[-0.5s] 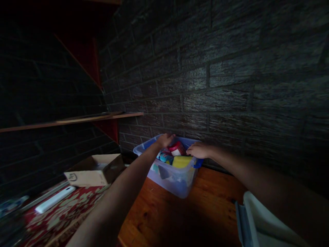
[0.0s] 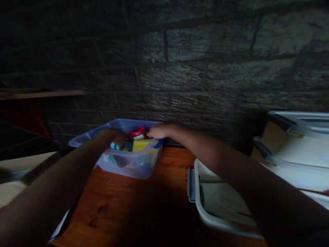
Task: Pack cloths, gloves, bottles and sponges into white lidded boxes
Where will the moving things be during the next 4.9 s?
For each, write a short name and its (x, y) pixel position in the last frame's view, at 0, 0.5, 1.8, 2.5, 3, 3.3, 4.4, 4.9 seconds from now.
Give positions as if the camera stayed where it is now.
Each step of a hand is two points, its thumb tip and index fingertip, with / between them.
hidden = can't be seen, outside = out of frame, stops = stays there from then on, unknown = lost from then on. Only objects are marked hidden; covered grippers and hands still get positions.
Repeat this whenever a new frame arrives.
small blue detergent bottle: (118, 140) (117, 132) hidden hidden outside outside outside outside
right hand: (146, 138)/(150, 138) (148, 135)/(148, 131) (310, 133)/(270, 121) (328, 134)/(283, 116) (301, 121)/(267, 114) (300, 121)/(268, 116) (304, 118)/(273, 110) (307, 122)/(277, 110)

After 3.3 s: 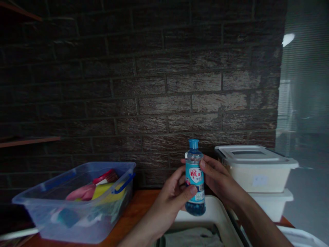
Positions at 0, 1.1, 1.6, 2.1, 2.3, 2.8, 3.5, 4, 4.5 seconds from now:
small blue detergent bottle: (195, 180) (200, 179) (198, 180) (198, 183) (196, 185) (185, 173) (184, 167) (177, 176) (180, 178)
left hand: (198, 187)/(196, 166) (210, 218)/(206, 174) (209, 218)/(204, 174) (205, 207)/(203, 175) (197, 185)/(200, 174) (184, 171)/(190, 167) (181, 170)/(184, 161) (175, 165)/(179, 168) (178, 168)/(183, 163)
right hand: (200, 161)/(188, 158) (202, 159)/(194, 152) (203, 162)/(195, 152) (204, 161)/(196, 154) (202, 162)/(193, 155) (194, 179)/(182, 165) (186, 198)/(178, 170) (183, 208)/(174, 190) (183, 210)/(174, 190)

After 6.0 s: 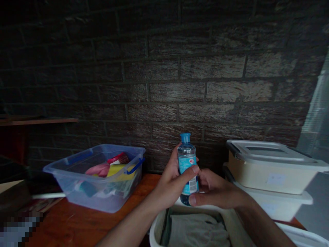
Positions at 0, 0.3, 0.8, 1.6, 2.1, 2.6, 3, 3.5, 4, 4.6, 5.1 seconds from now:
small blue detergent bottle: (188, 171) (188, 169) (194, 162) (190, 164) (189, 166) (189, 171) (188, 169) (187, 167) (185, 170) (186, 169) (192, 162)
left hand: (197, 166)/(188, 147) (187, 156)/(190, 152) (198, 166)/(196, 148) (192, 162)/(196, 154) (190, 156)/(195, 153) (187, 153)/(194, 149) (192, 159)/(195, 154) (191, 157)/(190, 152) (191, 156)/(188, 152) (190, 154)/(191, 151) (199, 167)/(198, 156)
right hand: (193, 205)/(181, 185) (193, 201)/(181, 183) (195, 192)/(187, 178) (195, 194)/(185, 180) (197, 199)/(186, 185) (196, 210)/(185, 188) (194, 202)/(185, 186) (191, 198)/(185, 184) (192, 205)/(185, 188) (193, 207)/(192, 196) (197, 196)/(187, 181)

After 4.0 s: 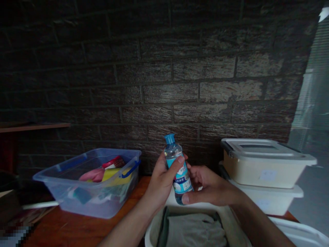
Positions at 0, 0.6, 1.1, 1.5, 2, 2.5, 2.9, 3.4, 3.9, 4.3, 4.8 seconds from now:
small blue detergent bottle: (178, 171) (180, 169) (185, 163) (185, 167) (183, 168) (183, 165) (183, 166) (178, 170) (183, 167) (196, 177) (200, 187)
left hand: (184, 157)/(182, 153) (183, 155)/(185, 152) (192, 167)/(192, 157) (190, 165)/(191, 157) (182, 154)/(184, 151) (191, 169)/(188, 153) (185, 159)/(183, 152) (178, 157)/(180, 146) (192, 166)/(185, 154) (208, 192)/(203, 168) (205, 198)/(213, 175)
right hand: (186, 206)/(179, 189) (187, 207)/(186, 196) (191, 197)/(182, 182) (192, 201)/(184, 186) (190, 203)/(191, 189) (192, 198)/(187, 180) (191, 199)/(183, 177) (191, 204)/(186, 194) (187, 195)/(182, 179) (196, 191)/(193, 183) (201, 186)/(199, 179)

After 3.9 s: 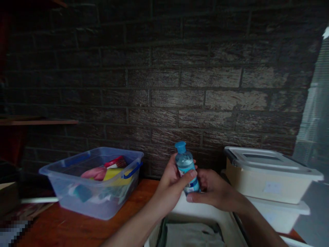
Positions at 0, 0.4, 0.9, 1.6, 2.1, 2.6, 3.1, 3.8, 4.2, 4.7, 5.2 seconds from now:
small blue detergent bottle: (187, 172) (199, 183) (203, 193) (202, 192) (202, 192) (202, 192) (201, 191) (195, 178) (194, 173) (204, 166) (201, 165)
left hand: (196, 171)/(189, 159) (211, 200)/(207, 174) (208, 206)/(218, 183) (204, 204)/(216, 183) (204, 205)/(217, 183) (206, 203)/(217, 182) (211, 205)/(214, 183) (206, 193)/(201, 168) (200, 179)/(193, 154) (198, 173)/(199, 164) (204, 183)/(202, 167)
right hand: (190, 201)/(184, 184) (199, 198)/(195, 189) (204, 193)/(203, 186) (202, 193)/(197, 184) (202, 193)/(199, 184) (203, 194)/(200, 185) (203, 195)/(200, 187) (194, 201)/(193, 192) (194, 203)/(186, 185) (205, 160)/(194, 164) (199, 168)/(192, 166)

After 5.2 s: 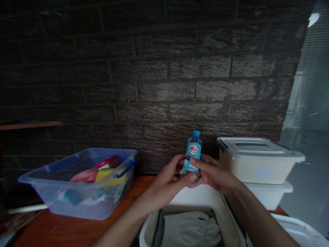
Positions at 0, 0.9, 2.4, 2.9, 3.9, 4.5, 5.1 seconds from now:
small blue detergent bottle: (192, 158) (194, 171) (191, 211) (192, 213) (189, 212) (188, 213) (187, 223)
left hand: (196, 175)/(194, 159) (185, 190)/(190, 174) (181, 208)/(182, 210) (179, 207)/(182, 208) (176, 213)/(179, 205) (174, 214)/(177, 206) (177, 196)/(176, 196)
right hand: (191, 160)/(184, 160) (206, 180)/(198, 156) (205, 212)/(202, 209) (205, 213)/(201, 206) (205, 211)/(203, 208) (206, 213)/(203, 210) (191, 196)/(197, 198)

